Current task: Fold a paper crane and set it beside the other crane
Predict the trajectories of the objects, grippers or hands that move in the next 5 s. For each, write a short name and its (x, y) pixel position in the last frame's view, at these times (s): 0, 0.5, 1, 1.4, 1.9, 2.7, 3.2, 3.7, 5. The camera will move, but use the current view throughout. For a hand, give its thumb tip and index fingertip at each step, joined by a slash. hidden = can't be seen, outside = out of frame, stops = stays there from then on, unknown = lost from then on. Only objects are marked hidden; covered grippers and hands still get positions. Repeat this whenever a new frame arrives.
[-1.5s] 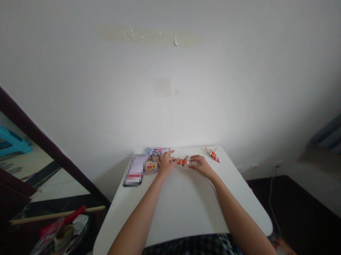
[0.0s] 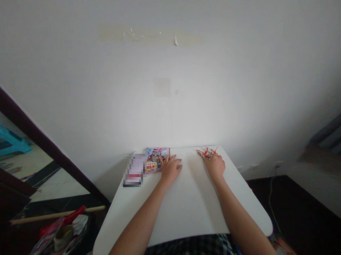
colorful printed paper sheet: (157, 159) (157, 159) (157, 159) (157, 159) (157, 158) (159, 157) (162, 156) (178, 154) (188, 166)
left hand: (181, 166)/(181, 161) (180, 166)/(181, 161) (180, 165)/(180, 161) (171, 162)/(168, 154) (170, 161)/(169, 155) (169, 160)/(168, 161) (171, 161)/(172, 162) (182, 165)/(181, 166) (183, 169)/(185, 163)
right hand: (204, 157)/(206, 157) (207, 155)/(207, 156) (207, 153)/(207, 153) (184, 170)/(182, 162) (184, 171)/(182, 162) (185, 171)/(183, 162) (186, 171)/(184, 162) (191, 162)/(187, 158) (191, 164)/(189, 165)

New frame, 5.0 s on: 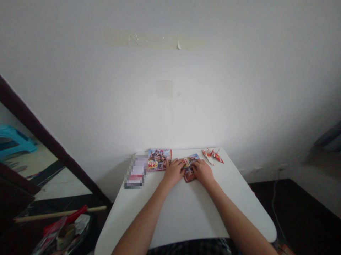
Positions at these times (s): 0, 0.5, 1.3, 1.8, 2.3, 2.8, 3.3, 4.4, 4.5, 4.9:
left hand: (184, 170)/(187, 165) (185, 170)/(185, 163) (185, 170)/(183, 160) (183, 171)/(185, 162) (188, 174)/(186, 163) (185, 173)/(181, 162) (188, 179)/(184, 166) (182, 169)/(179, 168) (181, 169)/(179, 168) (179, 169)/(183, 163)
right hand: (193, 166)/(191, 167) (190, 167)/(186, 164) (190, 169)/(188, 160) (193, 169)/(191, 161) (191, 173)/(189, 163) (192, 172)/(194, 162) (191, 180)/(188, 167) (198, 170)/(196, 169) (198, 170)/(197, 168) (198, 166)/(196, 158)

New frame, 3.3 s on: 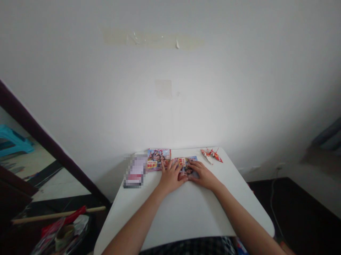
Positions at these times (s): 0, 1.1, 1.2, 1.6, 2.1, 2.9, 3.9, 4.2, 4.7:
left hand: (187, 178)/(183, 165) (181, 168)/(178, 167) stops
right hand: (190, 179)/(187, 166) (197, 169)/(196, 168) (198, 169)/(196, 168) (197, 165)/(195, 157) (195, 168)/(194, 164) stops

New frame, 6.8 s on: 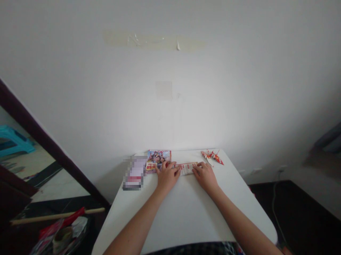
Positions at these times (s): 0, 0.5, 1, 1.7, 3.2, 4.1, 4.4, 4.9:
left hand: (179, 170)/(181, 168) (180, 170)/(181, 168) (180, 171)/(181, 168) (186, 173)/(182, 169) (178, 174)/(180, 166) (178, 175)/(179, 167) (183, 176)/(180, 167) (187, 175)/(180, 167)
right hand: (194, 169)/(193, 168) (194, 169)/(193, 168) (194, 170)/(193, 168) (191, 172)/(194, 168) (198, 171)/(193, 166) (203, 171)/(194, 167) (195, 172)/(195, 168) (191, 174)/(194, 166)

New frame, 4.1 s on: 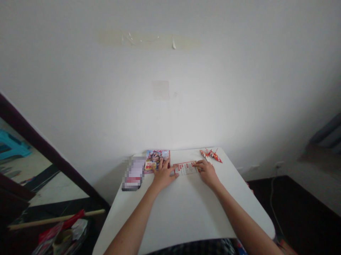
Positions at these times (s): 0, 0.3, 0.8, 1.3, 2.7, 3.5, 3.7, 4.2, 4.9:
left hand: (178, 175)/(178, 166) (182, 175)/(179, 167) (187, 174)/(179, 166) (183, 175)/(178, 166) (178, 175)/(176, 172) (187, 181)/(184, 170) (187, 182)/(185, 170) (187, 183)/(185, 170) (186, 179)/(184, 170)
right hand: (202, 170)/(193, 166) (195, 171)/(194, 167) (191, 172)/(193, 165) (192, 172)/(192, 165) (193, 171)/(189, 165) (190, 173)/(188, 174) (191, 170)/(189, 170) (191, 164)/(189, 165) (190, 159)/(189, 160)

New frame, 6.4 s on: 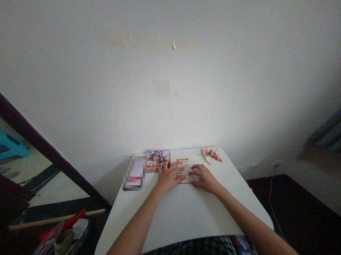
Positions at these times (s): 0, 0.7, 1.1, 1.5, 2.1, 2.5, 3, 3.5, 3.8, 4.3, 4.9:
left hand: (184, 178)/(185, 169) (184, 178)/(184, 169) (184, 178)/(184, 169) (184, 177)/(184, 169) (184, 177)/(185, 169) (185, 178)/(184, 169) (184, 178)/(184, 169) (184, 178)/(184, 169) (184, 174)/(184, 167) (180, 170)/(181, 165) (181, 175)/(178, 160)
right hand: (192, 183)/(188, 174) (192, 179)/(191, 180) (191, 169)/(189, 170) (190, 161)/(188, 161) (189, 159)/(188, 159) (189, 164)/(188, 162) (191, 174)/(189, 169) (194, 183)/(190, 176) (192, 179)/(188, 175) (188, 177)/(187, 176) (193, 170)/(193, 171)

